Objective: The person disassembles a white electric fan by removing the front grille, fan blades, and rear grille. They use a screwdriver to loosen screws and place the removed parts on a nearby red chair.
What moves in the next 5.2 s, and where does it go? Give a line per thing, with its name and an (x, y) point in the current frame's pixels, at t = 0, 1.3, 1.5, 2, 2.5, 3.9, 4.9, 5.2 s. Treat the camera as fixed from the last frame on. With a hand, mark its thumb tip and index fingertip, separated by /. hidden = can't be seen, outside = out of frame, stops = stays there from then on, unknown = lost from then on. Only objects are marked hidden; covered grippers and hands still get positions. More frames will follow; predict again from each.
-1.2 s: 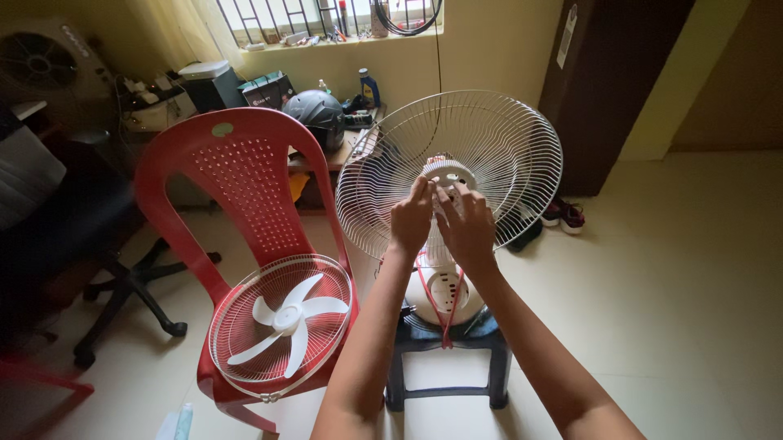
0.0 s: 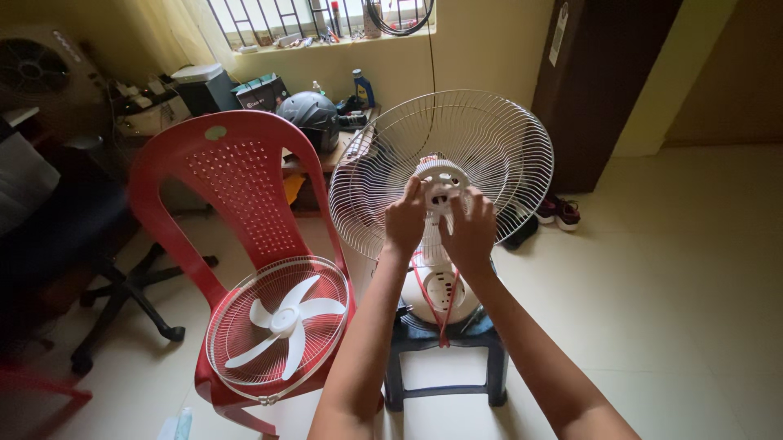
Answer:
right hand: (442, 213)/(454, 191) (443, 218)/(452, 192) (440, 217)/(444, 189) (441, 214)/(451, 188) (434, 209)/(445, 189) (431, 208)/(445, 189) (433, 208)/(448, 186) (427, 202)/(449, 190)

